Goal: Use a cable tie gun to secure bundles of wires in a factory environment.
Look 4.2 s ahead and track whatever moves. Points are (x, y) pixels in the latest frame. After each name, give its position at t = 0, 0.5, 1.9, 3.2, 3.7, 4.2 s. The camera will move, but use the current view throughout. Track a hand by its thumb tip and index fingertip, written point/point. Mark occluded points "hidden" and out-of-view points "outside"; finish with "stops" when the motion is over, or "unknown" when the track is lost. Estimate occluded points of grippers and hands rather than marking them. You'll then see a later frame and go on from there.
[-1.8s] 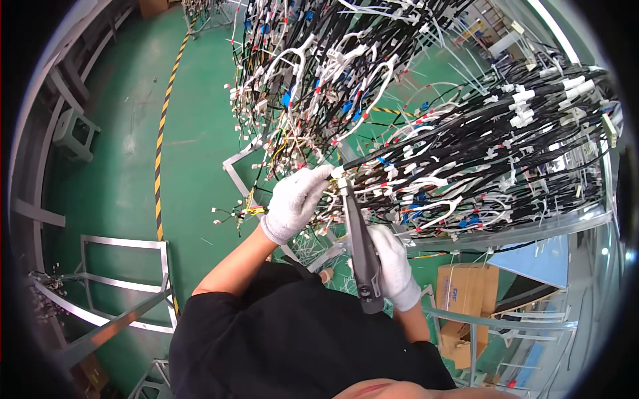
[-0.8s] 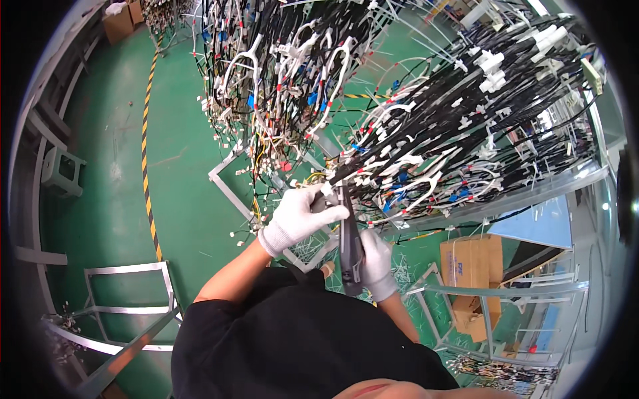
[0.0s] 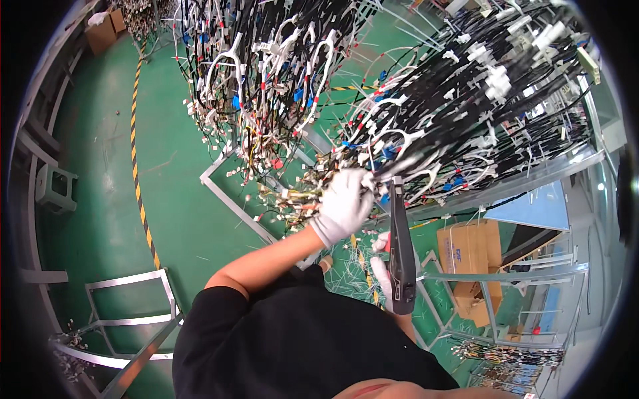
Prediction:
black cable tie gun with red grip: (401, 249) (427, 238) (359, 235) (337, 238) (394, 236) (417, 227)
black wire harness with white clips: hidden hidden (336, 150) (345, 150) (404, 180) hidden
left hand: (368, 198)/(366, 170) (382, 208)/(386, 196) (291, 170)/(299, 179) (332, 209)/(324, 196) (388, 205)/(384, 185) (379, 155)/(376, 137)
right hand: (368, 257)/(381, 235) (399, 243)/(406, 225) (341, 255)/(338, 222) (341, 244)/(349, 229) (362, 253)/(366, 228) (392, 232)/(394, 215)

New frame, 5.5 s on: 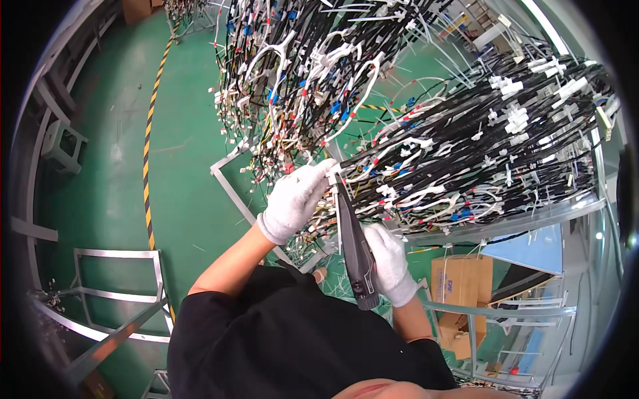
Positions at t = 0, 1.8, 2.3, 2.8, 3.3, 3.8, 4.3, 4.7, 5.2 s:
black cable tie gun with red grip: (355, 247) (410, 250) (435, 251) (421, 238) (404, 235) (346, 217) (320, 206) (315, 220) (349, 231)
black wire harness with white clips: (364, 155) (422, 207) hidden hidden hidden hidden hidden hidden hidden
black wire harness with white clips: hidden hidden hidden hidden (384, 136) (373, 130) (363, 133) (365, 129) (375, 154)
left hand: (324, 183)/(332, 159) (388, 222)/(388, 212) (402, 209)/(411, 183) (377, 180)/(377, 162) (357, 168)/(359, 158) (336, 126)/(348, 133) (332, 125)/(343, 131) (339, 133)/(350, 142) (345, 188)/(358, 176)
right hand: (357, 253)/(361, 228) (379, 265)/(388, 234) (410, 247)/(419, 234) (396, 235)/(411, 218) (381, 233)/(394, 214) (324, 217)/(339, 188) (312, 208)/(324, 190) (306, 219)/(318, 215) (341, 228)/(366, 219)

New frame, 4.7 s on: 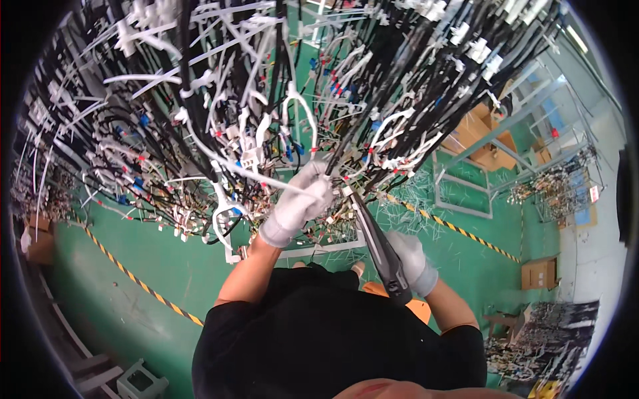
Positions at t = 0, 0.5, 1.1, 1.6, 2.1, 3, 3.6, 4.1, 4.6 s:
black cable tie gun with red grip: (380, 249) (407, 229) (405, 179) (420, 190) (417, 249) (405, 233) (398, 238) (404, 246) (407, 250)
black wire harness with white clips: (338, 155) (352, 151) hidden hidden hidden hidden hidden hidden hidden
bunch of black wire harnesses: hidden hidden hidden (360, 140) (370, 150) (370, 144) (378, 149) (375, 156) (380, 152)
left hand: (330, 185)/(338, 176) (364, 200)/(362, 181) (364, 129)/(359, 116) (352, 176)/(364, 178) (361, 180)/(363, 183) (356, 176)/(356, 168) (374, 185)/(381, 171) (352, 194)/(369, 189) (357, 190)/(366, 167)
right hand: (375, 254)/(379, 245) (398, 232)/(409, 211) (381, 191)/(386, 171) (402, 197)/(402, 182) (394, 265)/(405, 237) (403, 242)/(407, 231) (410, 243)/(413, 217) (389, 254)/(402, 228) (394, 261)/(404, 231)

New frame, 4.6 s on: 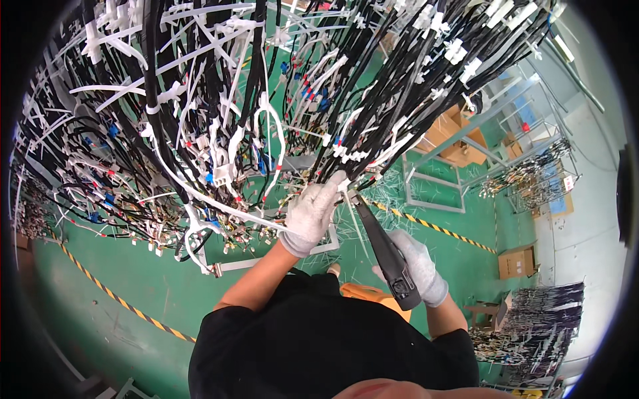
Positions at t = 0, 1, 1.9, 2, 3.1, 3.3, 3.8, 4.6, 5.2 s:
black cable tie gun with red grip: (386, 254) (378, 247) (368, 245) (367, 245) (413, 257) (424, 249) (393, 255) (392, 259) (388, 253)
black wire harness with white clips: hidden hidden (326, 119) (328, 119) (315, 152) (342, 175) (360, 167) (362, 165) (354, 162)
left hand: (331, 197)/(341, 173) (329, 191)/(332, 169) (320, 142)/(321, 135) (323, 141)/(326, 135) (296, 171)/(318, 182) (332, 215)/(326, 247) (340, 192)/(348, 195) (340, 186)/(355, 186) (361, 214)/(362, 186)
right hand: (374, 265)/(382, 236) (367, 254)/(370, 245) (353, 249)/(367, 230) (352, 251)/(366, 232) (380, 271)/(392, 245) (390, 265)/(402, 237) (381, 267)/(389, 239) (398, 262)/(395, 239) (387, 258)/(390, 240)

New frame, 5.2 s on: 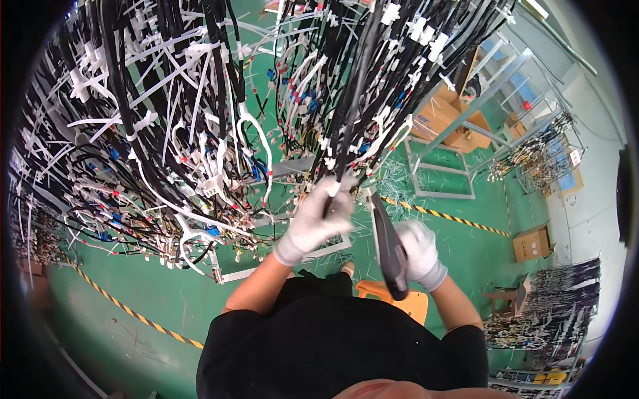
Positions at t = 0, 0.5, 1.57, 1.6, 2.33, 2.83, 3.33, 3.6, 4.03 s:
black cable tie gun with red grip: (388, 247) (385, 241) (331, 269) (332, 271) (335, 277) (314, 285) (313, 291) (331, 284) (332, 290)
orange plastic stool: (399, 303) (399, 303) (399, 303) (399, 303) (403, 284) (343, 298) (325, 290) stops
black wire harness with white clips: (341, 160) (301, 145) hidden hidden hidden hidden hidden hidden hidden
left hand: (353, 211)/(353, 183) (300, 190)/(299, 186) (331, 251)/(335, 260) (334, 254)/(337, 262) (334, 267)/(336, 274) (313, 273)/(314, 279) (318, 269)/(321, 274) (319, 262)/(324, 268) (321, 270)/(327, 271)
right hand: (388, 253)/(388, 235) (376, 246)/(386, 225) (350, 275)/(349, 261) (355, 273)/(354, 264) (377, 303)/(377, 307) (335, 320)/(334, 327) (369, 278)/(367, 278) (346, 293)/(344, 271) (337, 287)/(332, 272)

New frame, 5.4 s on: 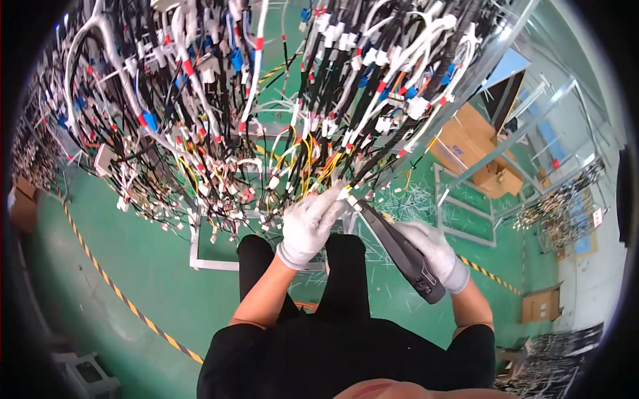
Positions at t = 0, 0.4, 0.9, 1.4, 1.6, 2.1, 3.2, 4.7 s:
black cable tie gun with red grip: (401, 253) (391, 253) (382, 249) (393, 236) (401, 228) (395, 213) (369, 238) (406, 218)
black wire harness with white clips: (401, 133) (399, 126) (404, 139) (443, 130) hidden hidden hidden hidden
black wire harness with white clips: hidden hidden hidden hidden hidden (345, 94) (331, 122) (369, 126)
left hand: (339, 204)/(339, 187) (337, 204)/(336, 188) (366, 220)/(360, 204) (367, 202)/(367, 188) (341, 153)/(340, 141) (354, 156)/(349, 140) (284, 191)/(291, 191) (346, 185)/(344, 171)
right hand: (400, 259)/(394, 226) (400, 257)/(399, 240) (391, 250)/(396, 238) (389, 239)/(395, 222) (386, 229)/(391, 217) (370, 222)/(378, 204) (368, 251)/(357, 227) (380, 231)/(387, 211)

